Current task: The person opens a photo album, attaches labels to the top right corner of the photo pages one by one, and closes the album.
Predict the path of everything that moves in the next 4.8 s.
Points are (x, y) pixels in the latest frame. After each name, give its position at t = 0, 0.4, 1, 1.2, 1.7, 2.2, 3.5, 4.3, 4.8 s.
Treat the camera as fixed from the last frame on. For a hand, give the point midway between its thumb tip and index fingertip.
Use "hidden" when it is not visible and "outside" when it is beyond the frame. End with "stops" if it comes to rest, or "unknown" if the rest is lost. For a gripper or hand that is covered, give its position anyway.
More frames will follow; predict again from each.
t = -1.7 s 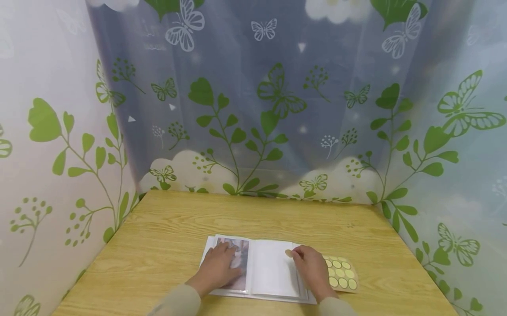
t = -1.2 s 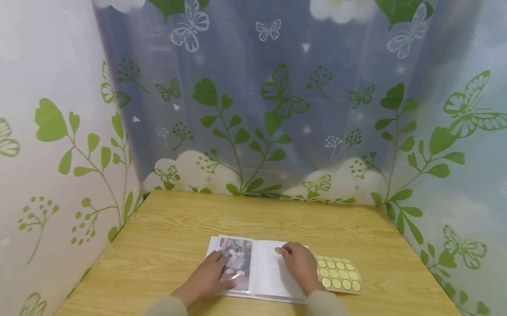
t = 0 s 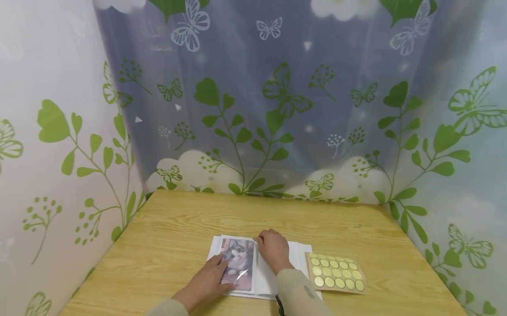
right hand: (258, 234) (257, 233) (252, 237) (251, 238) (250, 242) (248, 247) (246, 241) (244, 246) (246, 247)

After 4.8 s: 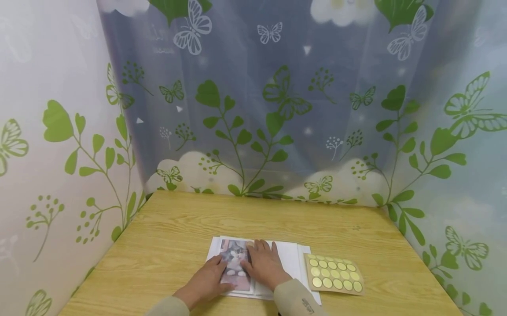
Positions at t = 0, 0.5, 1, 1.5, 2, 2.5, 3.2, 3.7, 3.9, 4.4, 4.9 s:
right hand: (246, 247) (250, 248) (250, 245) (249, 243) (246, 242) (243, 244) (244, 247) (245, 247) (246, 247) (249, 248) (261, 248)

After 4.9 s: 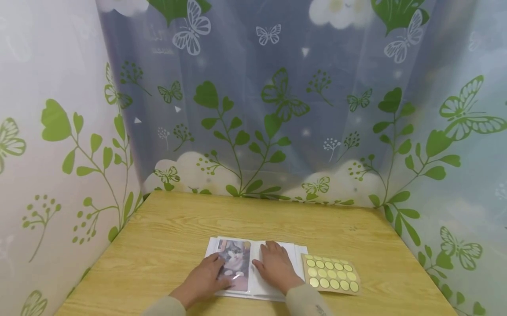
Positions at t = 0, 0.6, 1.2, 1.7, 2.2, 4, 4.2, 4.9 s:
sheet of round gold stickers: (331, 274) (339, 277) (369, 289) stops
left hand: (230, 265) (222, 255) (216, 253) stops
right hand: (258, 248) (283, 252) (316, 258) (304, 258) (299, 260) stops

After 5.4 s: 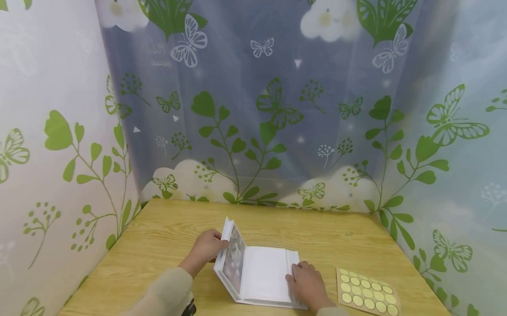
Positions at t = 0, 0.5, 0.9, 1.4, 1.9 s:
white photo album: (257, 270) (266, 272) (270, 272) (274, 270) (279, 272)
left hand: (227, 239) (249, 238) (264, 243) (284, 248) (281, 266)
right hand: (289, 264) (290, 265) (296, 259) (307, 251) (311, 248)

